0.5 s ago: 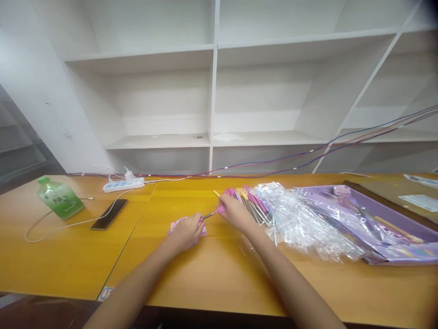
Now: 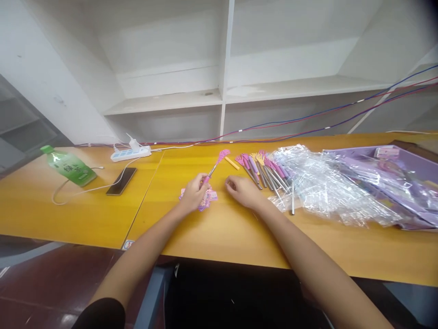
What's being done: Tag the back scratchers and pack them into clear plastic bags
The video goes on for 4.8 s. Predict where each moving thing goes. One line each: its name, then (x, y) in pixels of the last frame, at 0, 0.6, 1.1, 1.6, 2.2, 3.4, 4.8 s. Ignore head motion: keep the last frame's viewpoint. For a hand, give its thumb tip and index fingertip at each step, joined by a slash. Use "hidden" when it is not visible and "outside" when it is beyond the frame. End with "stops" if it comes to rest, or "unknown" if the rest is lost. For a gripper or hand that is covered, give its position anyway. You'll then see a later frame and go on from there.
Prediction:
pink back scratcher with metal shaft: (214, 169) (217, 175) (224, 178) (208, 165) (169, 156) (191, 165) (206, 175)
clear plastic bag: hidden (265, 210) (247, 194) (229, 186) (207, 170) (228, 157) (184, 168)
clear plastic bag: hidden hidden hidden (265, 199) (260, 186) (266, 194) (266, 194)
left hand: (208, 181)/(210, 180) (211, 184)/(214, 177) (226, 195)/(222, 188) (212, 181)/(210, 179) (184, 163)/(182, 163) (195, 167)/(197, 176) (187, 167)/(187, 160)
right hand: (228, 185)/(227, 188) (264, 207)/(256, 195) (235, 186)/(239, 188) (249, 194)/(251, 191) (255, 178)/(260, 183) (229, 179)/(229, 172) (220, 186)/(226, 194)

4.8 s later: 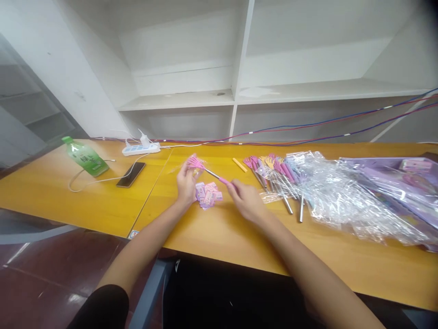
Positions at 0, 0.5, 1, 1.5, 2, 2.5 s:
left hand: (195, 164)/(195, 158) (196, 164)/(186, 150) (197, 165)/(187, 150) (192, 162)/(191, 161) (198, 165)/(189, 155) (212, 176)/(206, 158)
right hand: (226, 186)/(231, 194) (230, 183)/(240, 193) (232, 181)/(239, 190) (225, 187)/(230, 195) (226, 186)/(231, 194) (223, 189)/(226, 197)

